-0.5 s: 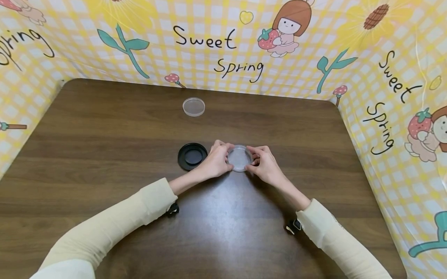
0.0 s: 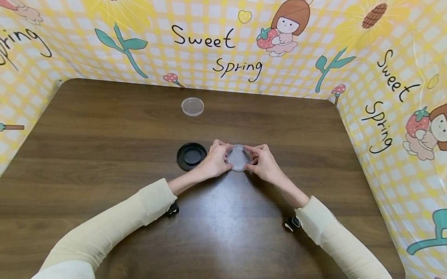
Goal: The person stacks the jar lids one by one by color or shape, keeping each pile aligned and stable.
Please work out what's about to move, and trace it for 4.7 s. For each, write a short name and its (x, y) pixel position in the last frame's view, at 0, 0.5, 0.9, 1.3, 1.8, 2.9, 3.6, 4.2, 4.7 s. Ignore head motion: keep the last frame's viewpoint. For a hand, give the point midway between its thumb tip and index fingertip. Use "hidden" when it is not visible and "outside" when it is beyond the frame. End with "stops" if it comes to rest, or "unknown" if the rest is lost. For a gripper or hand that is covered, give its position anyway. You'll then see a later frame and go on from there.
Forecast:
smaller clear round lid: (192, 106) (192, 106) (192, 106) (192, 106) (192, 106) (192, 106) (193, 107) (200, 111) (208, 121)
left hand: (226, 156) (226, 155) (226, 156) (226, 156) (221, 150) (177, 109) (182, 108) (190, 112) (197, 123)
right hand: (237, 157) (237, 157) (237, 157) (237, 157) (235, 152) (196, 112) (191, 107) (198, 111) (206, 122)

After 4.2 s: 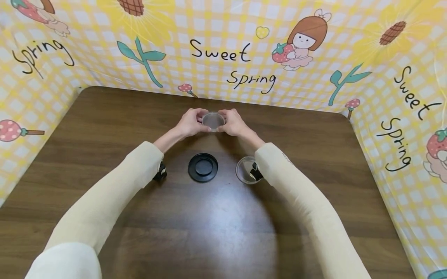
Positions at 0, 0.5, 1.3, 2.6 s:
smaller clear round lid: (213, 121) (221, 131) (241, 158) (251, 168)
left hand: (203, 121) (210, 132) (227, 157) (238, 168)
right hand: (211, 121) (218, 131) (238, 158) (249, 167)

